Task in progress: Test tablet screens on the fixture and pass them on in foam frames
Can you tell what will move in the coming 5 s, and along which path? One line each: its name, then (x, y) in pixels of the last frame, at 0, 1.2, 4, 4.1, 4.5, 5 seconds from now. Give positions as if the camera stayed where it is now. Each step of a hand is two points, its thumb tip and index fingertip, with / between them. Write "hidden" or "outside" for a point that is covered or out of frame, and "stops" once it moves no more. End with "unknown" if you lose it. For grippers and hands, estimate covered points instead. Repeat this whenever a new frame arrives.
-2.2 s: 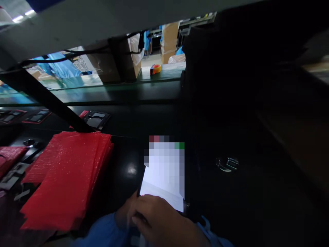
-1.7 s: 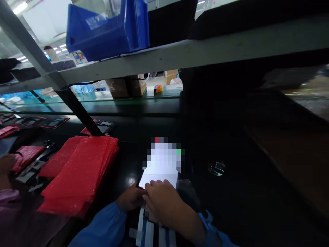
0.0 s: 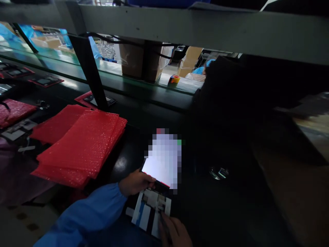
tablet screen panel with black frame and silver back: (163, 161) (165, 160) (155, 160) (157, 160) (167, 165) (159, 164)
blue pen: hidden hidden (201, 163) (201, 163) (198, 161) (181, 137)
right hand: (161, 223)/(159, 213) (157, 222)/(152, 213) (171, 161)/(168, 162) (173, 160)/(169, 162) (194, 163)/(199, 171) (171, 132)/(170, 136)

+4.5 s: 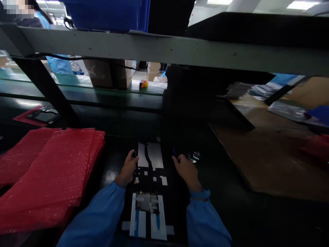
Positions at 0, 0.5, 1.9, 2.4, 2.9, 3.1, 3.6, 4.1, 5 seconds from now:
tablet screen panel with black frame and silver back: (151, 165) (143, 167) (155, 173) (156, 170) (156, 168) (165, 164) (163, 171) (152, 177) (137, 126)
red bubble wrap sheet: (51, 170) (51, 170) (51, 170) (63, 162) (72, 163) (129, 166) (149, 163) (151, 171) (136, 132)
blue pen: (175, 153) (157, 135) hidden hidden hidden hidden hidden hidden hidden
left hand: (142, 156)/(138, 150) (141, 157)/(138, 151) (141, 176)/(136, 153) (49, 156)/(40, 143) (69, 146)/(63, 125) (135, 159)/(130, 131) (153, 142)/(155, 141) unknown
right hand: (173, 156)/(178, 161) (147, 133)/(148, 137) (165, 155)/(167, 159) unknown

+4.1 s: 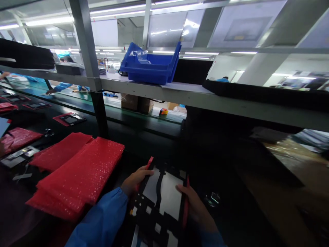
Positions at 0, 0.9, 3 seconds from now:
tablet screen panel with black frame and silver back: (161, 200) (154, 147) (154, 147)
red bubble wrap sheet: (160, 193) (152, 151) (152, 151)
right hand: (175, 182)/(175, 182) (194, 170)/(194, 173) unknown

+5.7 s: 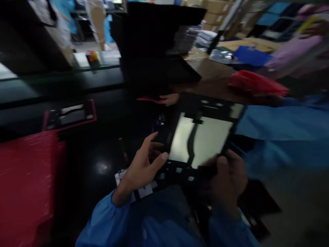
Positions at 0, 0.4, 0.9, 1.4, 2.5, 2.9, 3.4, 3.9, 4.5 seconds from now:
tablet screen panel with black frame and silver back: (199, 141) (92, 133) (115, 141) (112, 148) stops
brown flex ribbon cable: (123, 150) (129, 157) (127, 158) (127, 154) (125, 155) stops
left hand: (165, 152)/(159, 135) (85, 134)/(80, 125) (109, 139)/(102, 130) (124, 146)/(123, 149) (121, 140)/(120, 141) (121, 142)/(119, 142) (121, 143)/(121, 144) stops
right hand: (216, 154)/(218, 150) (123, 144)/(127, 152) (119, 153)/(121, 155) (119, 134)/(119, 135) (118, 138)/(122, 134) (118, 137)/(125, 137) (115, 139)/(118, 138) stops

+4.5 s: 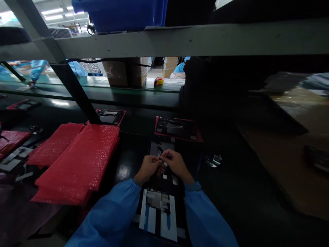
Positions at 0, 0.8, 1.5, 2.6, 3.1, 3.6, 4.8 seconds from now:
tablet screen panel with black frame and silver back: (163, 166) (164, 161) (162, 157) (153, 154) (162, 150) (165, 149) (184, 161)
left hand: (163, 160)/(163, 164) (152, 151)/(150, 146) (168, 176)/(168, 160) (151, 173)/(155, 169) (154, 183)/(160, 167) (154, 183)/(159, 166) (159, 192)/(167, 178)
right hand: (161, 156)/(162, 157) (174, 155)/(173, 155) (167, 159)/(165, 151) (163, 206)/(157, 204) (176, 154)/(172, 151) (169, 166)/(164, 163) (205, 137)/(202, 135)

